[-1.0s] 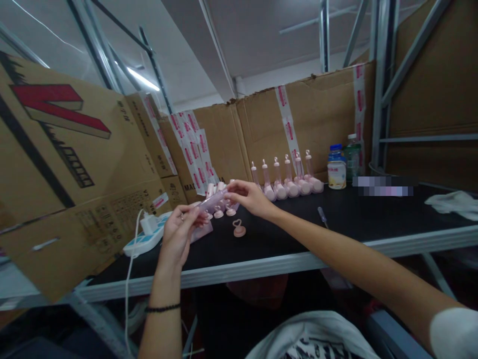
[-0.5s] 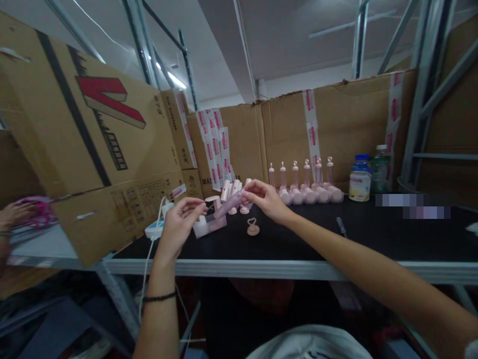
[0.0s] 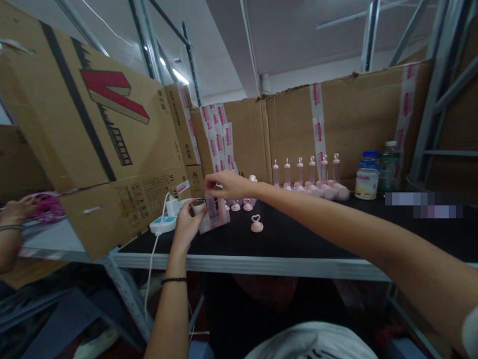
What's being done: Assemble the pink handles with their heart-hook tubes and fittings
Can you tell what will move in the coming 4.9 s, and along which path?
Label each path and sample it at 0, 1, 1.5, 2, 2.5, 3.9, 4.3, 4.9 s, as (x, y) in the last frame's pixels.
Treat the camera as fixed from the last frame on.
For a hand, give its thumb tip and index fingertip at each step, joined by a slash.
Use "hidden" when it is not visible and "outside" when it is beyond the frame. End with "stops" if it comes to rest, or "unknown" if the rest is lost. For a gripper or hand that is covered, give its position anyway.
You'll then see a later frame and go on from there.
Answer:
pink handle with end flanges: (212, 202) (221, 206) (220, 207) (219, 208) (218, 207) (220, 203) (220, 181) (217, 188)
left hand: (208, 207)/(200, 199) (207, 209)/(200, 200) (205, 214)/(200, 199) (211, 212)/(206, 200) (209, 209)/(205, 203) (192, 202)/(182, 200) (197, 203)/(191, 198) (206, 207)/(203, 202)
right hand: (210, 193)/(210, 192) (215, 201)/(209, 193) (216, 202)/(211, 197) (217, 200)/(208, 198) (214, 199)/(207, 196) (212, 188)/(216, 185) (218, 166)/(217, 162) (209, 179)/(204, 171)

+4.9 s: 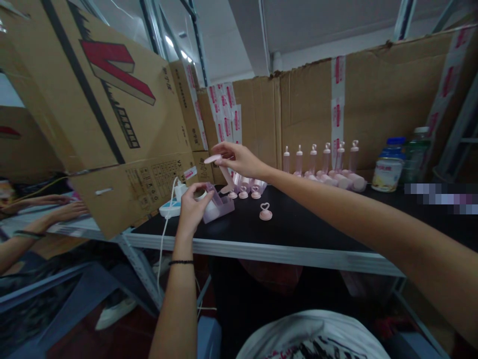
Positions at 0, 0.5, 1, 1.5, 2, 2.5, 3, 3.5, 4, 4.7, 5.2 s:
pink handle with end flanges: (225, 173) (222, 181) (216, 187) (214, 193) (211, 191) (211, 193) (209, 193) (245, 158) (292, 195) (298, 188) (298, 190)
white cylindrical bottle: (207, 204) (208, 203) (207, 205) (204, 205) (203, 206) (204, 208) (203, 208) (205, 207) (209, 201) (267, 162) (273, 183)
left hand: (213, 192)/(210, 186) (217, 194)/(210, 186) (215, 199)/(205, 191) (214, 200)/(205, 189) (212, 200)/(204, 191) (205, 201)/(198, 190) (209, 200)/(201, 189) (215, 198)/(207, 188) (219, 193)/(211, 184) (279, 155)/(270, 147) (286, 179)/(278, 172)
right hand: (216, 162)/(211, 153) (214, 175)/(203, 166) (207, 179)/(200, 175) (208, 184)/(199, 185) (208, 191)/(193, 180) (225, 213)/(213, 190) (217, 204)/(219, 199) (245, 166)/(245, 164) (293, 195)/(296, 197) (286, 178)/(285, 173) (301, 201)/(302, 197)

